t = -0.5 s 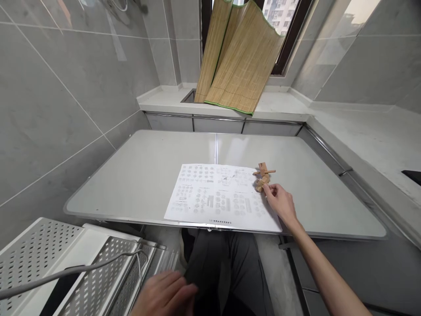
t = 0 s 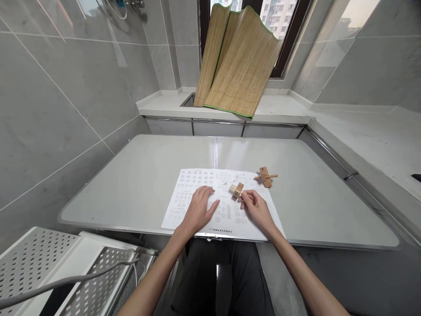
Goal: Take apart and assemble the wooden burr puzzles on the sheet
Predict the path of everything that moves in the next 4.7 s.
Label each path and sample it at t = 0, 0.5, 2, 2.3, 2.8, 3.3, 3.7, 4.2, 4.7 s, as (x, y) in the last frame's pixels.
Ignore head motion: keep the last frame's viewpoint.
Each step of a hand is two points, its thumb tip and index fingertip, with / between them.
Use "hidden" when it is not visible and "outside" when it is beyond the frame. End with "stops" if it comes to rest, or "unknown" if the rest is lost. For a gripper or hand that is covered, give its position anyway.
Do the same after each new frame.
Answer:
light wooden block burr puzzle: (237, 191) (234, 195) (221, 198) (220, 198) (215, 187) (211, 189) (212, 194) (204, 199) (199, 191)
left hand: (218, 202)/(216, 193) (219, 206)/(218, 195) (226, 207)/(226, 192) (225, 210)/(225, 192) (218, 204)/(214, 189) (203, 195)/(200, 184) (204, 201)/(203, 184) (212, 212)/(209, 187) (207, 198)/(204, 182)
right hand: (243, 193)/(241, 196) (241, 196)/(240, 199) (228, 202)/(226, 198) (226, 202)/(225, 197) (223, 188)/(222, 181) (224, 181)/(225, 178) (226, 193)/(228, 192) (212, 205)/(210, 202) (259, 178)/(256, 175)

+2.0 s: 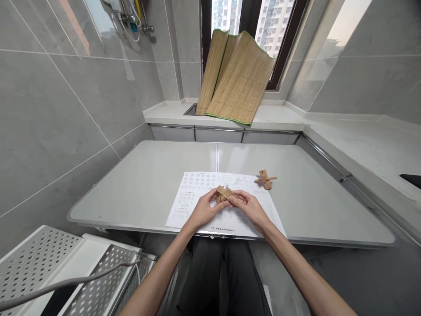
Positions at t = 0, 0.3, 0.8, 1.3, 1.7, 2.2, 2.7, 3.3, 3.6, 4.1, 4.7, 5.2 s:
light wooden block burr puzzle: (224, 194) (223, 193) (219, 183) (216, 188) (217, 192) (210, 197) (204, 190) (187, 173) (191, 173) (186, 173) stops
brown flat-slat wooden burr puzzle: (265, 180) (265, 180) (265, 180) (265, 180) (265, 180) (265, 180) (265, 180) (262, 176) (234, 171) (225, 171) (223, 176) (224, 176)
left hand: (229, 202)/(228, 189) (228, 205)/(227, 189) (221, 201)/(217, 188) (207, 194)/(203, 184) (208, 200)/(207, 184) (215, 210)/(212, 186) (210, 196)/(207, 182) (195, 176)/(188, 168) (200, 172)/(193, 161) (222, 165)/(221, 170) (220, 167)/(219, 172) (218, 170)/(219, 168)
right hand: (230, 197)/(228, 195) (229, 198)/(227, 194) (226, 185)/(224, 180) (227, 180)/(227, 179) (228, 192)/(231, 191) (215, 203)/(213, 201) (259, 177)/(257, 175) (256, 178)/(262, 172) (234, 171)/(237, 165) (223, 176)/(228, 164) (227, 169)/(227, 174) (227, 169)/(228, 174)

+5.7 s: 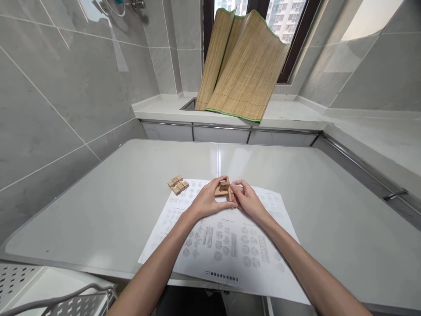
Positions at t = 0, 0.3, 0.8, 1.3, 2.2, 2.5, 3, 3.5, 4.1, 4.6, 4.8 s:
left hand: (235, 205)/(229, 177) (234, 199)/(227, 178) (224, 181)/(228, 186) (211, 171)/(217, 180) (223, 180)/(221, 184) (220, 177)/(219, 182) (216, 175)/(216, 181) (217, 175)/(217, 181) (219, 176)/(218, 180) (209, 175)/(211, 183) (213, 177)/(210, 192)
right hand: (232, 183)/(231, 188) (231, 182)/(231, 185) (221, 201)/(227, 177) (225, 195)/(234, 177) (220, 201)/(225, 178) (224, 200)/(228, 177) (224, 201)/(229, 176) (227, 199)/(232, 174) (231, 199)/(233, 173) (240, 192)/(234, 181) (239, 191)/(233, 183)

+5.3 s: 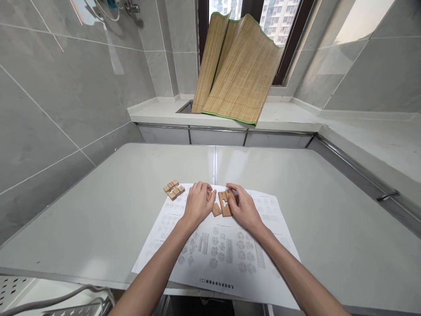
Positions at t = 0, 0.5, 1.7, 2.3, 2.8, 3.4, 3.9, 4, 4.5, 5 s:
brown flat-slat wooden burr puzzle: (223, 204) (227, 206) (162, 208) (158, 214) (158, 214) (158, 214) (158, 214) (158, 214) (158, 214) (164, 214)
left hand: (214, 191)/(212, 193) (237, 217)/(231, 196) (175, 213)/(164, 193) (154, 187)/(156, 189) (154, 190)/(156, 191) (146, 187)/(153, 190) (134, 186)/(142, 190) (134, 186)/(142, 190) (139, 187)/(143, 189) (161, 190)/(160, 188)
right hand: (231, 196)/(226, 187) (235, 198)/(230, 186) (232, 199)/(228, 194) (231, 201)/(226, 198) (231, 205)/(226, 203) (241, 198)/(238, 197) stops

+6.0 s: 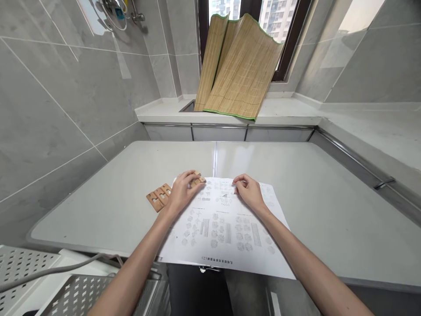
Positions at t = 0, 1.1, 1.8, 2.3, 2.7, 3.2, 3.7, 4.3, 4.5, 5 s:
light wooden block burr puzzle: (196, 180) (220, 190) (217, 190) (218, 185) (218, 186) (220, 188) (216, 187) (218, 187) stops
left hand: (204, 184)/(202, 180) (222, 203)/(216, 182) (221, 202)/(210, 187) (224, 197)/(218, 181) (226, 194)/(217, 177) (226, 198)/(219, 180) (226, 194)/(217, 177) (225, 196)/(219, 175) (225, 194)/(219, 181) (221, 188)/(221, 185)
right hand: (238, 184)/(234, 184) (222, 201)/(227, 195) (222, 197)/(226, 192) (229, 183)/(225, 178) (226, 186)/(224, 180) (229, 183)/(228, 180) (224, 191)/(224, 186) (225, 188)/(226, 181) (225, 189)/(227, 179) (220, 196)/(223, 183)

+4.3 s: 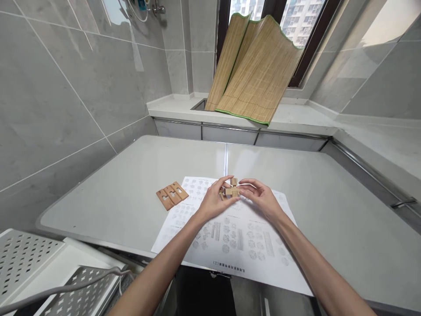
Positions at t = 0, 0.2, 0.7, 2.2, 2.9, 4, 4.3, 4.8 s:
left hand: (240, 199)/(234, 177) (239, 197)/(233, 183) (236, 190)/(236, 187) (224, 179)/(221, 174) (222, 177)/(220, 175) (231, 184)/(229, 178) (233, 186)/(229, 183) (241, 198)/(233, 178)
right hand: (241, 191)/(241, 183) (241, 192)/(242, 182) (235, 198)/(237, 185) (225, 213)/(223, 201) (233, 197)/(234, 196) (240, 193)/(235, 188) (240, 193)/(234, 188) (241, 189)/(240, 184)

